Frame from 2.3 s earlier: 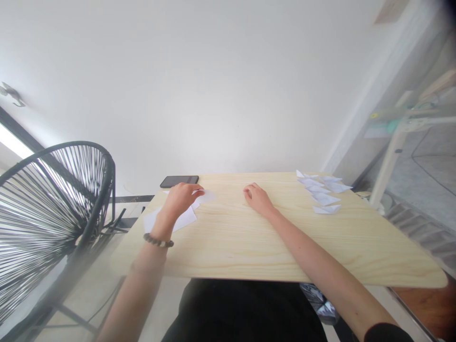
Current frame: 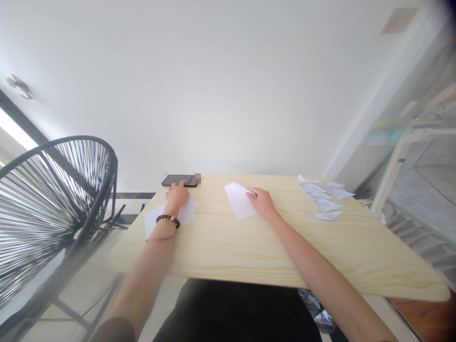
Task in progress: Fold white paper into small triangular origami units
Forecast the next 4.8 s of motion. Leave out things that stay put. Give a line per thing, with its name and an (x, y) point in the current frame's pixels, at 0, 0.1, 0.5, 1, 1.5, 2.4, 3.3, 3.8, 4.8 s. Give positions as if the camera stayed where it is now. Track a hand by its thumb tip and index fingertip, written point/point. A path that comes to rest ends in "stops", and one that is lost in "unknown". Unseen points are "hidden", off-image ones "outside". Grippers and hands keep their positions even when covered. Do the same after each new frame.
left hand: (186, 190)/(185, 181) (185, 190)/(185, 182) (203, 186)/(204, 181) (235, 192)/(236, 189) (232, 192)/(235, 190) (228, 186)/(235, 191) (235, 193)/(234, 193) stops
right hand: (249, 194)/(247, 191) (249, 194)/(247, 191) (249, 193)/(250, 183) (249, 191)/(249, 189) (249, 193)/(243, 190) (252, 199)/(241, 195) (244, 197)/(242, 197) stops

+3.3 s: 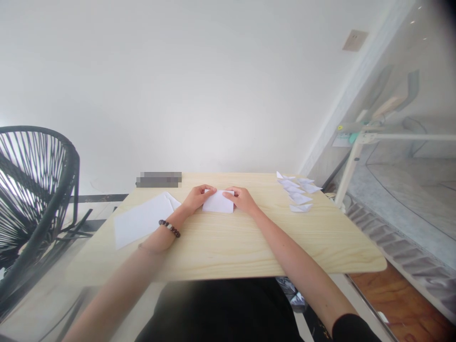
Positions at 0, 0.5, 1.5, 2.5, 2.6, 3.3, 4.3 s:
white paper sheet: (218, 201) (218, 202) (218, 203) (219, 209) (219, 209) (216, 197) (227, 203)
right hand: (225, 195)/(223, 195) (225, 197)/(224, 195) (224, 199)/(224, 197) (224, 197)/(222, 199) (224, 197)/(222, 199) (239, 193)/(238, 198) (230, 192)/(227, 195)

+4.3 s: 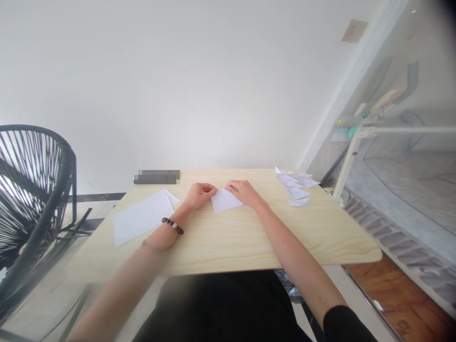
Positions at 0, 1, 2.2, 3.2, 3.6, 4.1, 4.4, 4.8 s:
white paper sheet: (226, 199) (219, 202) (232, 196) (217, 203) (216, 201) (218, 205) (221, 206) (224, 204)
right hand: (228, 187)/(226, 191) (223, 192)/(221, 195) (237, 185)/(234, 188) (229, 193)/(227, 196) (237, 192)/(235, 196) (224, 193)/(221, 196) (225, 193)/(222, 195) (227, 191)/(225, 194)

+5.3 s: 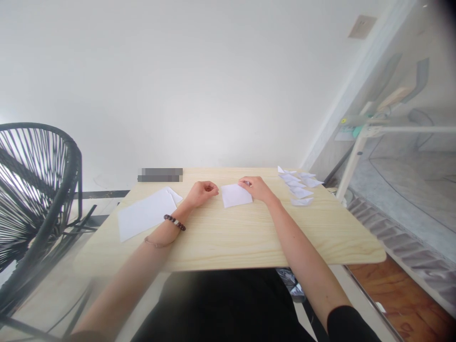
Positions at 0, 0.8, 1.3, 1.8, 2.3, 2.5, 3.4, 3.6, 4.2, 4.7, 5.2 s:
white paper sheet: (237, 195) (222, 200) stops
right hand: (242, 184)/(239, 187) (231, 192)/(230, 194) (230, 189)/(229, 191) (229, 191)/(230, 193) (230, 189)/(232, 193) (230, 189)/(230, 190) (234, 195)/(226, 191) stops

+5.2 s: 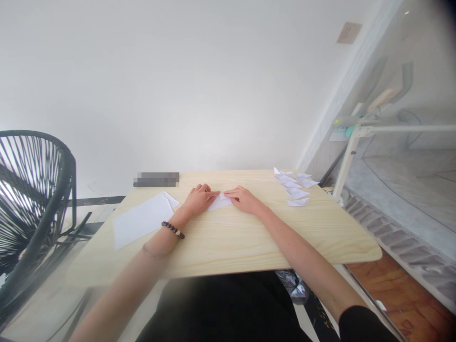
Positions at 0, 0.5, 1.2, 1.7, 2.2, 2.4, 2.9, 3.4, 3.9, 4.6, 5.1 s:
white paper sheet: (221, 200) (221, 200) (221, 200) (220, 200) (220, 204) (220, 206) (222, 205) (221, 207) (219, 212) stops
left hand: (216, 197)/(221, 193) (218, 197)/(221, 193) (217, 198)/(221, 193) (217, 197)/(221, 193) (219, 196)/(218, 196) (219, 198)/(217, 197) (219, 197)/(220, 196) (221, 198)/(221, 199) (223, 200)/(221, 203) stops
right hand: (233, 198)/(222, 197) (233, 198)/(222, 197) (230, 198)/(224, 197) (231, 197)/(226, 199) (230, 197)/(228, 200) (228, 198)/(226, 197) (228, 196)/(227, 197) (229, 196)/(230, 203) (226, 199)/(226, 204) stops

